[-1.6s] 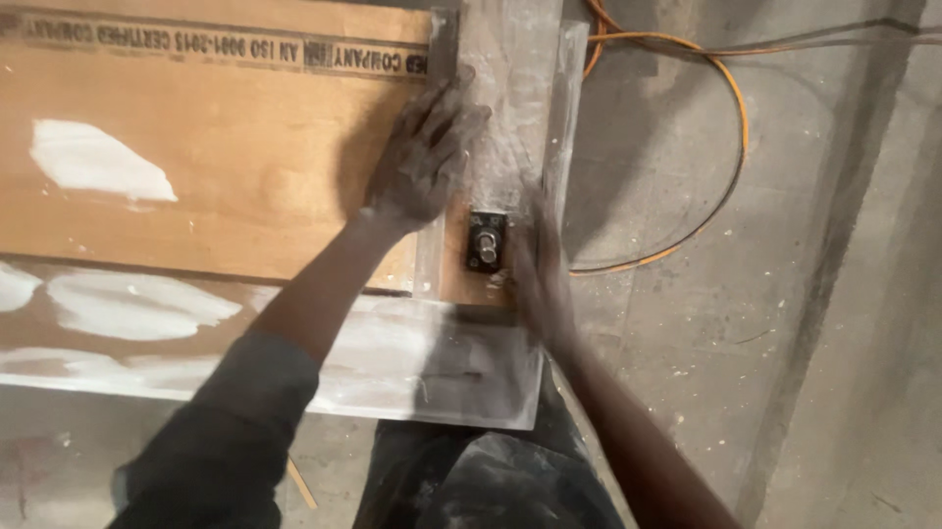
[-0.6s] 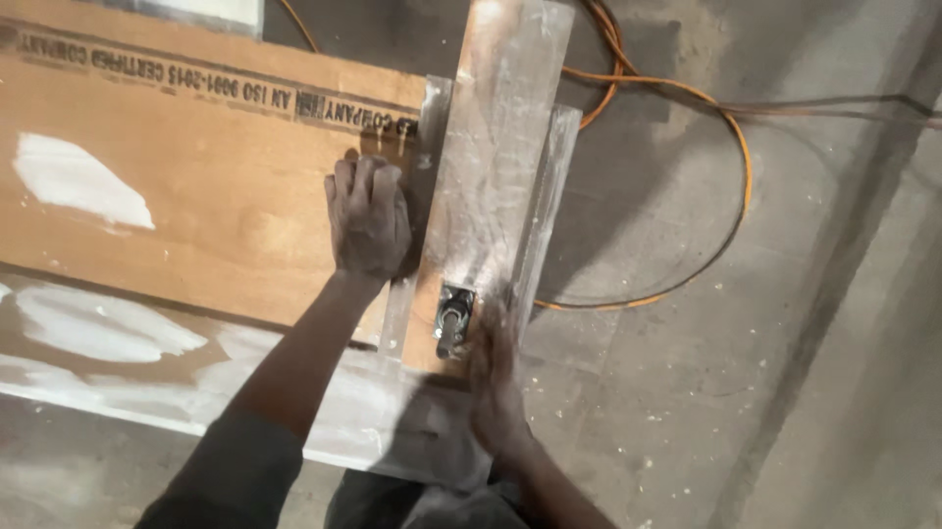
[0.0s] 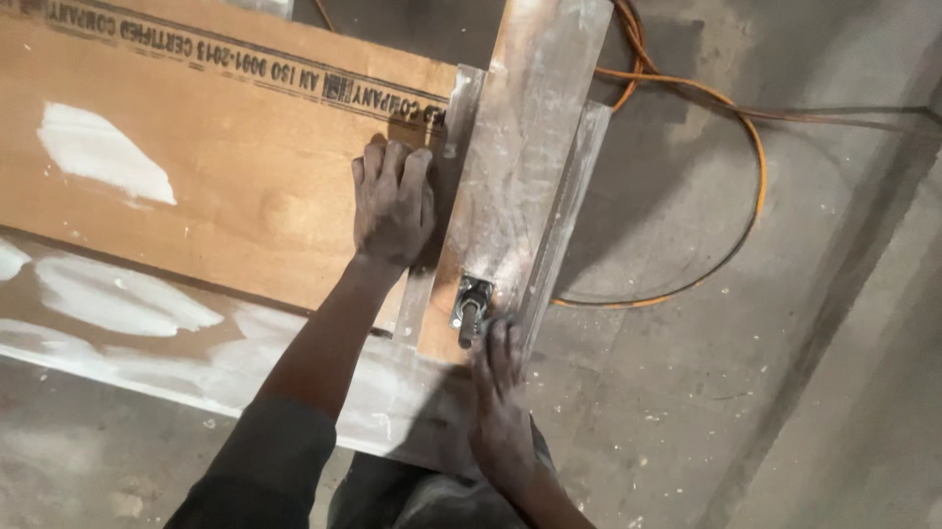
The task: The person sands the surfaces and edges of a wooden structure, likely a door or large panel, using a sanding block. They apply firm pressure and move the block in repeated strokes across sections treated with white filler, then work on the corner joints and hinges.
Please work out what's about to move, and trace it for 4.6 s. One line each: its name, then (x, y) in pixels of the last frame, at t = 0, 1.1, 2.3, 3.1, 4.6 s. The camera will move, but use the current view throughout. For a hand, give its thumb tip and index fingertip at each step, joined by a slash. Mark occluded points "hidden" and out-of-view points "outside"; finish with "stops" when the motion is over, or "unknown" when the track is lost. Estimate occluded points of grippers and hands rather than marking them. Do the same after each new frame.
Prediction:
gray-blue sanding block: (503, 329) (516, 400) (573, 420) (333, 419) (436, 424)
left hand: (425, 181)/(427, 153) (450, 222)/(449, 210) (341, 352)/(347, 332) (340, 329)/(341, 316) (302, 324)/(307, 305)
right hand: (486, 390)/(479, 346) (465, 423)/(515, 384) (484, 422)/(520, 385) (346, 450)/(375, 406) (441, 493)/(430, 426)

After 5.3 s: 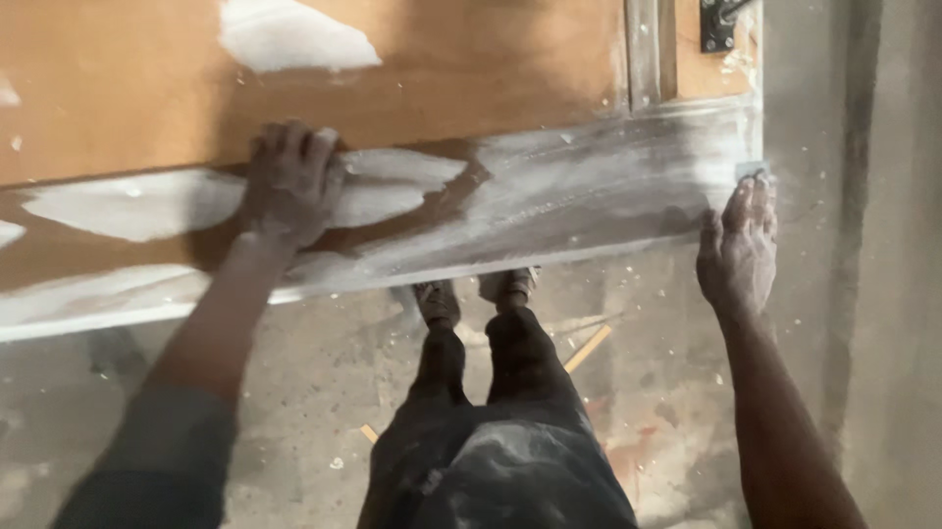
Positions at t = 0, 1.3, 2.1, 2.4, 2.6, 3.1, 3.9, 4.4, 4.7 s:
gray-blue sanding block: (752, 179) (764, 131) (680, 188) (387, 235) (684, 125) (731, 130) (291, 187) (283, 268) (517, 198)
left hand: (340, 168)/(331, 146) (342, 168)/(337, 142) (341, 171)/(337, 148) (342, 163)/(338, 141) (289, 197)/(292, 164) (237, 220)/(232, 169) (225, 204)/(209, 155) (205, 181)/(194, 160) (200, 176)/(188, 159)
right hand: (657, 230)/(666, 189) (700, 188)/(743, 161) (601, 230)/(637, 171) (398, 300)/(401, 239) (560, 212)/(568, 171) (590, 194)/(607, 145) (302, 250)/(314, 173) (315, 310)/(317, 243) (385, 280)/(399, 221)

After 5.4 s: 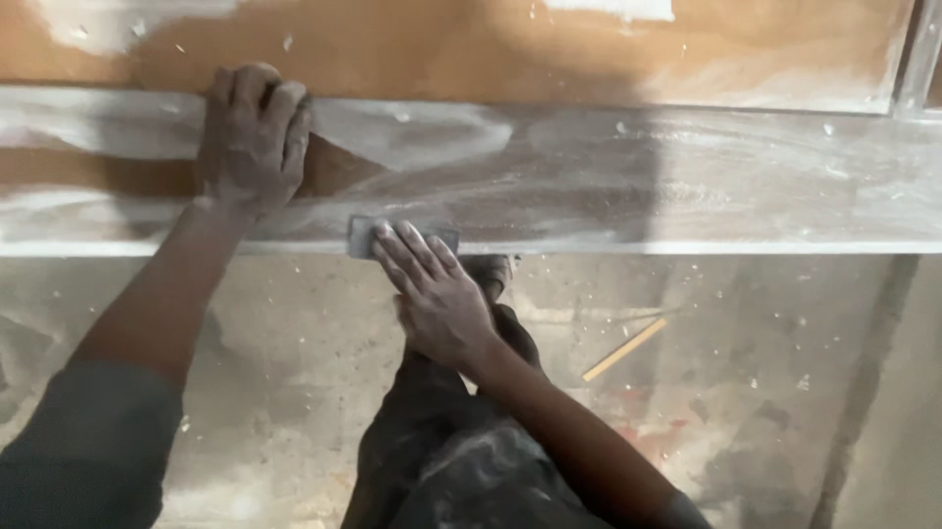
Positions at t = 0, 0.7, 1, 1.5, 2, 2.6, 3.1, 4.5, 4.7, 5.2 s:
gray-blue sanding block: (400, 238) (443, 229) (733, 198) (714, 206) (702, 200) (607, 222) (743, 228) (433, 160) (716, 157) (635, 237)
left hand: (304, 115)/(290, 103) (293, 104)/(284, 97) (281, 109)/(274, 104) (291, 108)/(284, 100) (294, 104)/(288, 96) (314, 91)/(305, 92) (214, 124)/(200, 102) (177, 135)/(160, 102) (177, 128)/(158, 99) (167, 116)/(159, 92)
right hand: (436, 291)/(408, 242) (492, 269)/(476, 241) (725, 252)/(721, 211) (670, 243)/(697, 190) (660, 224)/(683, 169) (568, 253)/(593, 197) (691, 225)/(736, 191) (425, 206)/(433, 148) (606, 176)/(645, 123) (583, 232)/(624, 190)

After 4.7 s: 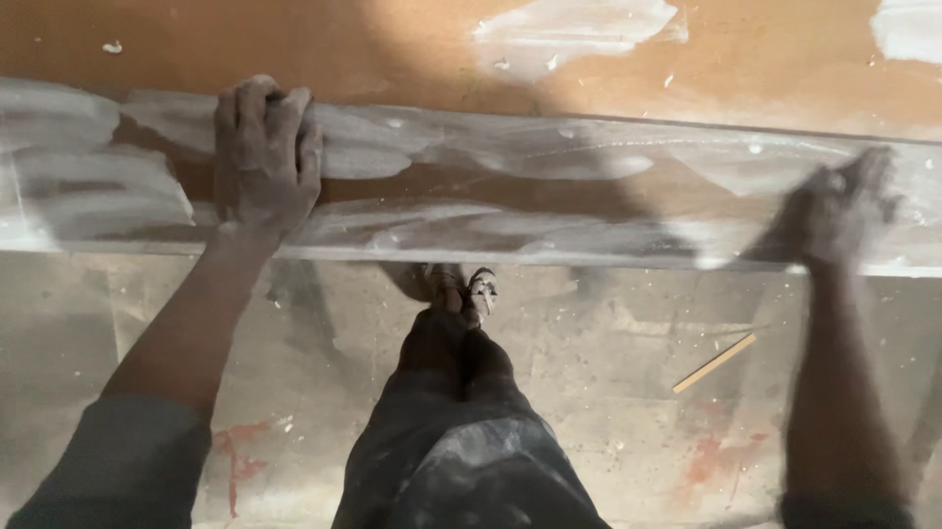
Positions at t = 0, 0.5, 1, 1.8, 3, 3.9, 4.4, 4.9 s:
gray-blue sanding block: (861, 179) (761, 258) (742, 280) (685, 259) (622, 221) (744, 185) (635, 159) (519, 192)
left hand: (315, 133)/(303, 105) (308, 121)/(304, 99) (311, 106)/(310, 91) (306, 105)/(302, 81) (232, 94)/(224, 64) (259, 100)/(256, 90) (277, 120)/(268, 102) (107, 165)/(106, 159)
right hand: (724, 193)/(776, 140) (701, 249)/(749, 208) (692, 288)/(719, 237) (642, 287)/(651, 224) (569, 215)/(621, 186) (595, 193)/(628, 146) (550, 188)/(570, 138) (484, 211)/(498, 163)

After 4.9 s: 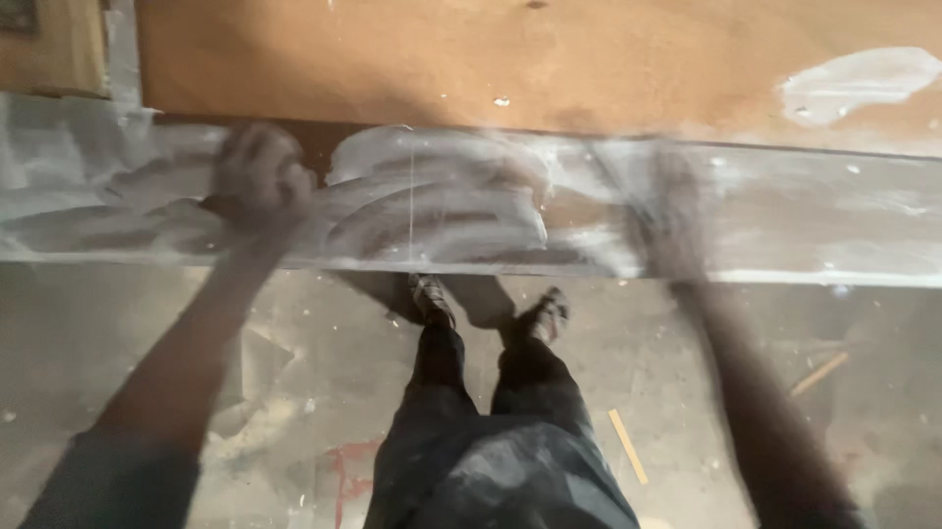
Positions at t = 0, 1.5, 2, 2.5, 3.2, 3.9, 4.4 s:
gray-blue sanding block: (659, 176) (678, 194) (470, 180) (295, 163) (702, 165) (683, 153) (688, 152)
left hand: (304, 165)/(302, 159) (293, 161)/(271, 115) (256, 150)/(251, 116) (249, 137)/(245, 115) (539, 233)/(551, 244) (543, 217)/(545, 227) (567, 253)/(576, 247)
right hand: (623, 197)/(636, 149) (605, 209)/(611, 178) (440, 232)/(441, 171) (303, 235)/(315, 152) (670, 172)/(713, 130) (660, 172)/(694, 125) (664, 168)/(699, 125)

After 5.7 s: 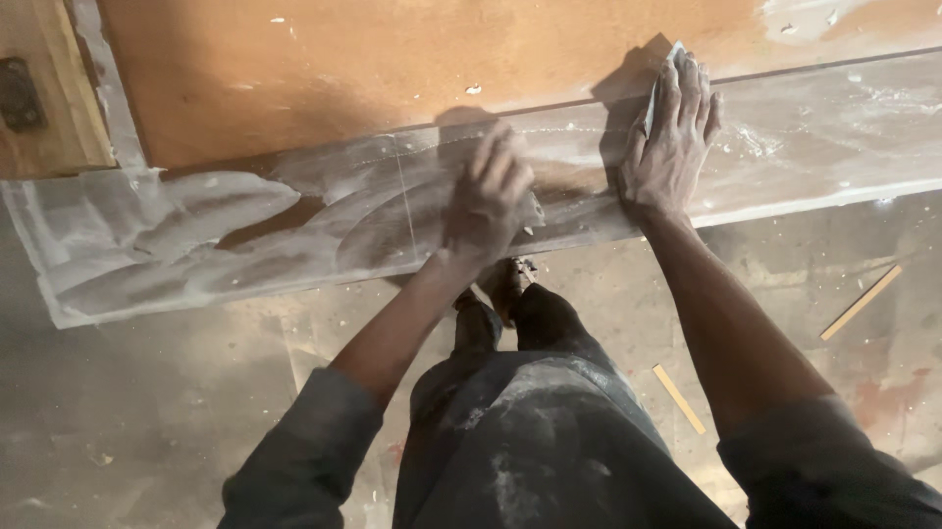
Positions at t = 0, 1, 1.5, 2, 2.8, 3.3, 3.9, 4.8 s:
gray-blue sanding block: (665, 88) (391, 225) (409, 260) (421, 288) (614, 270) (618, 237) (422, 289) (330, 283)
left hand: (521, 182)/(520, 183) (304, 179)/(291, 131) (301, 172)/(291, 137) (279, 177)/(263, 147) (231, 207)/(222, 161) (222, 208)/(211, 166) (212, 204)/(202, 164) (80, 245)/(84, 221)
right hand: (645, 115)/(672, 60) (427, 258)/(409, 191) (460, 284)/(443, 232) (468, 300)/(457, 249) (544, 262)/(581, 210) (532, 246)/(566, 193) (379, 312)/(384, 256) (326, 314)/(300, 248)

